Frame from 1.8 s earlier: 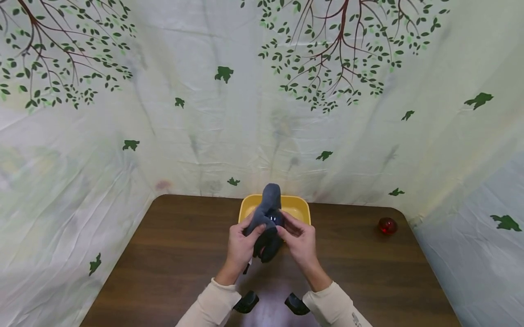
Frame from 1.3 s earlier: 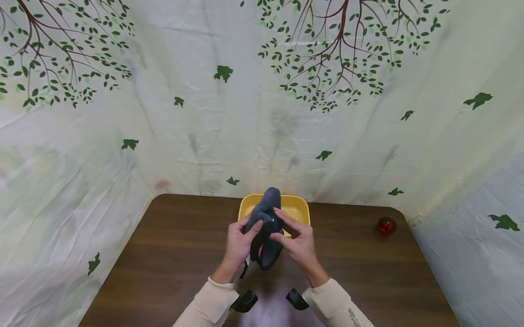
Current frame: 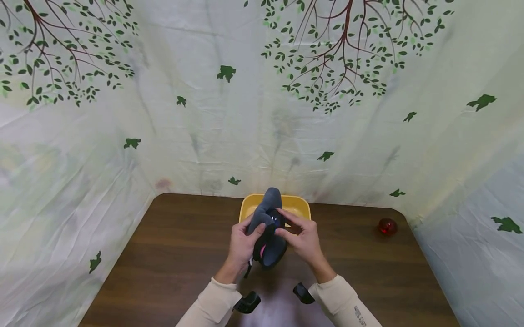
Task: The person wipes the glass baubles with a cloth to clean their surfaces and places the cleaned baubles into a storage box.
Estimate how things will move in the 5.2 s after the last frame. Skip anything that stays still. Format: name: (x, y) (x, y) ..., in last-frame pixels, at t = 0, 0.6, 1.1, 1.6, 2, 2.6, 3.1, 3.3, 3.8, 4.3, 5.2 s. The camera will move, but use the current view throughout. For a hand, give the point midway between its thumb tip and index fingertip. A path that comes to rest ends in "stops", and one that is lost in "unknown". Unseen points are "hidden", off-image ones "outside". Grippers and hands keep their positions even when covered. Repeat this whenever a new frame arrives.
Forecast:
dark gray cleaning cloth: (264, 223) (267, 223) (264, 220) (265, 222) (265, 222) (249, 222) stops
blue glass bauble: (276, 221) (277, 221) (276, 217) (280, 218) (279, 220) (292, 216) (287, 221) (287, 223) (283, 227) (270, 227) (270, 227)
left hand: (258, 216) (262, 220) (257, 214) (258, 217) (257, 217) (238, 215) stops
right hand: (269, 221) (272, 217) (270, 219) (272, 219) (274, 216) (288, 213) (279, 219) (278, 221) (278, 223) (282, 220) (352, 217)

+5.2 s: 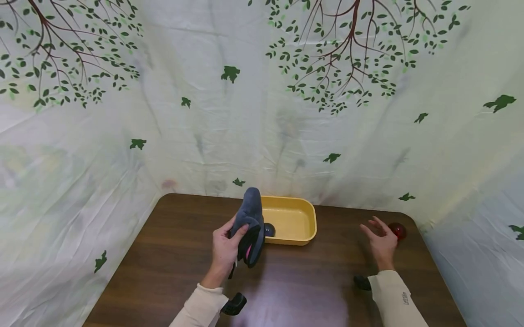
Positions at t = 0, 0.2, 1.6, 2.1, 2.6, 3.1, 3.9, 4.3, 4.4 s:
dark gray cleaning cloth: (251, 224) (250, 224) (245, 226) (248, 224) (251, 223) (255, 225) (262, 223) (266, 220) (265, 220)
red glass bauble: (397, 232) (397, 232) (397, 232) (392, 234) (375, 234) (350, 235) (295, 224) (277, 219) (277, 218)
left hand: (238, 217) (238, 218) (234, 219) (238, 218) (242, 216) (247, 217) (253, 216) (259, 214) (258, 213)
right hand: (359, 220) (376, 221) (390, 229) (383, 229) (366, 229) (339, 229) (287, 220) (270, 216) (269, 216)

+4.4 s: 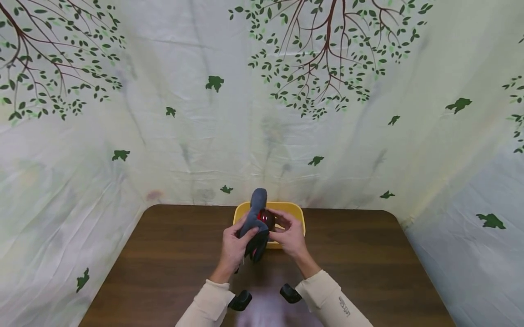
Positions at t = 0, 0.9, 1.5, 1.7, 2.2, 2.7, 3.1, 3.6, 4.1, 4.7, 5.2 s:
dark gray cleaning cloth: (255, 223) (254, 220) (256, 217) (256, 219) (257, 216) (259, 216) (259, 212) stops
red glass bauble: (266, 220) (265, 216) (267, 216) (267, 218) (268, 214) (270, 213) (269, 209) (271, 209) (270, 208) (269, 211) (268, 204)
left hand: (248, 218) (247, 214) (247, 209) (248, 210) (249, 209) (251, 208) (251, 207) (252, 205) stops
right hand: (258, 220) (256, 216) (257, 215) (258, 215) (258, 212) (261, 210) (261, 208) (262, 209) (262, 203) (261, 211) (260, 203)

